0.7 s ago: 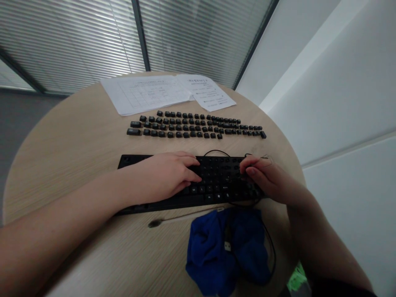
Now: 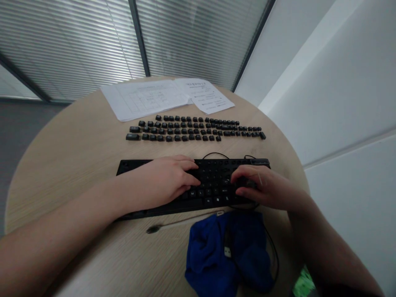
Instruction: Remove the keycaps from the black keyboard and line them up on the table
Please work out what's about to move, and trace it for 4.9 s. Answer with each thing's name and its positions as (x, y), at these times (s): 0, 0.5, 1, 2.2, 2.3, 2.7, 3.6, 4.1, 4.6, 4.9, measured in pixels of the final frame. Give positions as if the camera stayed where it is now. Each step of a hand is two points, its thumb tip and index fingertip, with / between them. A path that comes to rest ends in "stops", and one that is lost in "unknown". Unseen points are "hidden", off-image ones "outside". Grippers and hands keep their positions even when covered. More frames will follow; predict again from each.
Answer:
keycap puller with black handle: (244, 180) (246, 176) (291, 167) (243, 178) (243, 178) (240, 175) (238, 177) (237, 174) (241, 171) (242, 168)
wide black Enter keycap: (227, 181) (227, 181) (248, 177) (209, 167) (208, 166) (209, 162) (206, 157) (205, 165) (204, 161) (206, 157)
left hand: (191, 183)/(202, 185) (192, 182)/(206, 186) (191, 182)/(206, 186) (211, 184)/(212, 161) (211, 182)/(211, 160) (209, 177)/(210, 154) (207, 172)/(207, 148) (209, 178)/(216, 157) (205, 175)/(215, 156) (206, 163)/(213, 152)
right hand: (235, 187)/(232, 186) (236, 182)/(235, 182) (270, 172)/(265, 171) (246, 188)/(231, 188) (245, 188)/(231, 188) (246, 183)/(235, 174) (240, 184)/(232, 180) (243, 180)/(232, 170) (242, 175)/(233, 167) (241, 171)/(232, 163)

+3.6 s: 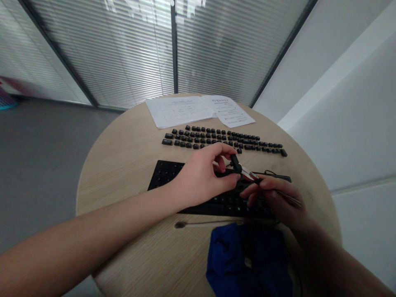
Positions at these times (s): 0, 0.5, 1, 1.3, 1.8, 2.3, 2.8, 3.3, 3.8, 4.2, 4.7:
keycap puller with black handle: (265, 186) (265, 182) (268, 180) (269, 177) (275, 180) (279, 186) (275, 188) (297, 178) (299, 173) (298, 178) (295, 179)
wide black Enter keycap: (236, 163) (236, 171) (235, 167) (236, 164) (233, 156) (249, 174) (253, 179) (281, 169) (287, 162) (283, 166) (276, 162)
left hand: (236, 177)/(237, 156) (239, 182)/(245, 165) (236, 179)/(243, 164) (236, 169)/(241, 160) (231, 157)/(236, 152) (240, 179)/(244, 171) (244, 184)/(248, 169) (212, 178)/(216, 164) (207, 180)/(213, 167) (208, 177)/(214, 166) (245, 211)/(246, 197)
right hand: (266, 193)/(260, 187) (270, 188)/(261, 178) (270, 184)/(261, 176) (268, 180)/(259, 172) (284, 169)/(263, 176) (261, 182)/(254, 172) (255, 183)/(251, 176) (274, 177)/(271, 164) (279, 171)/(281, 161) (278, 175)/(276, 165) (275, 170)/(270, 163)

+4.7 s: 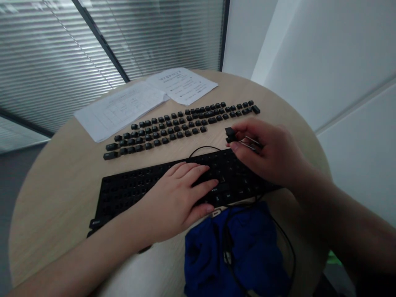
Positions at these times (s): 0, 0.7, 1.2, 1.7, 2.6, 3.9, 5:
keycap puller with black handle: (257, 148) (253, 148) (250, 149) (251, 147) hidden hidden (259, 134)
wide black Enter keycap: (230, 134) (227, 137) (226, 139) (227, 141) (215, 125) (213, 127) (212, 127)
left hand: (213, 207)/(217, 186) (214, 202)/(213, 184) (214, 202)/(214, 184) (189, 191)/(191, 172) (165, 176)/(167, 178) (166, 183)/(171, 181) (168, 189)/(162, 191)
right hand: (232, 146)/(226, 139) (230, 149)/(223, 141) (229, 150)/(222, 144) (229, 150)/(225, 144) (218, 128)/(216, 126) (215, 129)/(214, 128) (252, 123)/(255, 132)

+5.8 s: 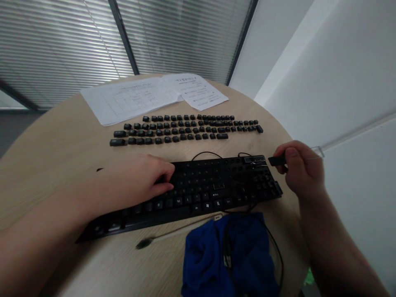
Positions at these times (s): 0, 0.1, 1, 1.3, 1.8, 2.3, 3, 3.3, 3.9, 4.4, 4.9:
keycap puller with black handle: (279, 160) (277, 161) (283, 166) (285, 164) (262, 181) (243, 195) (240, 186) (237, 188) (237, 190) (242, 183) (298, 164)
right hand: (285, 148)/(274, 158) (284, 149)/(273, 159) (287, 150)/(279, 164) (291, 150)/(278, 163) (256, 173)/(240, 171) (238, 188)/(223, 185) (228, 184)/(224, 186) (230, 184)/(226, 188) (230, 183)/(226, 188) (231, 182)/(227, 182) (326, 148)/(285, 154)

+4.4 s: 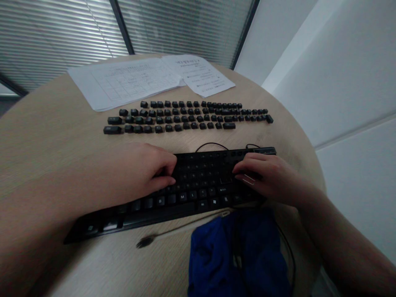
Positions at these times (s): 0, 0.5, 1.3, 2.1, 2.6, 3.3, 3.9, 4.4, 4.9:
keycap puller with black handle: (252, 177) (323, 157) (293, 162) (288, 162) (288, 162) (287, 164) (283, 163) (286, 166) (292, 164)
right hand: (239, 175)/(234, 176) (365, 137)/(305, 145) (298, 151)/(286, 160) (279, 153)/(284, 168) (280, 150)/(283, 165) (277, 159)/(286, 175) (269, 161)/(273, 171) (270, 163)/(272, 173) (277, 158)/(274, 169)

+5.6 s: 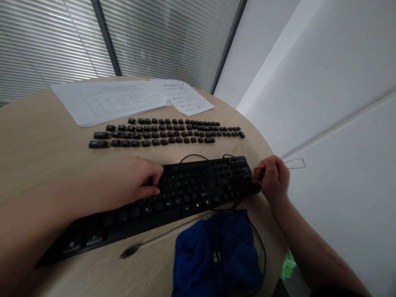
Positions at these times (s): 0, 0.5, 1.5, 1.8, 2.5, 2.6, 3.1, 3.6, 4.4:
keycap puller with black handle: (267, 171) (234, 166) (224, 177) (221, 180) (216, 183) (215, 182) (213, 182) (223, 173) hidden
long black numpad keycap: (255, 177) (217, 168) (209, 192) (209, 200) (200, 203) (198, 202) (199, 195) (197, 197) (203, 195)
left hand: (153, 191)/(147, 192) (185, 180)/(192, 154) (208, 208)/(212, 196) (203, 218)/(212, 205) (209, 219)/(213, 205) (210, 218)/(211, 204) (208, 210)/(206, 193) (202, 210)/(209, 195) (193, 195)/(208, 189)
right hand: (266, 157)/(262, 168) (235, 157)/(230, 161) (200, 176)/(216, 207) (212, 169)/(222, 189) (210, 172)/(208, 180) (210, 173)/(208, 180) (204, 174)/(203, 181) (224, 171)/(211, 181) (225, 193)/(211, 197)

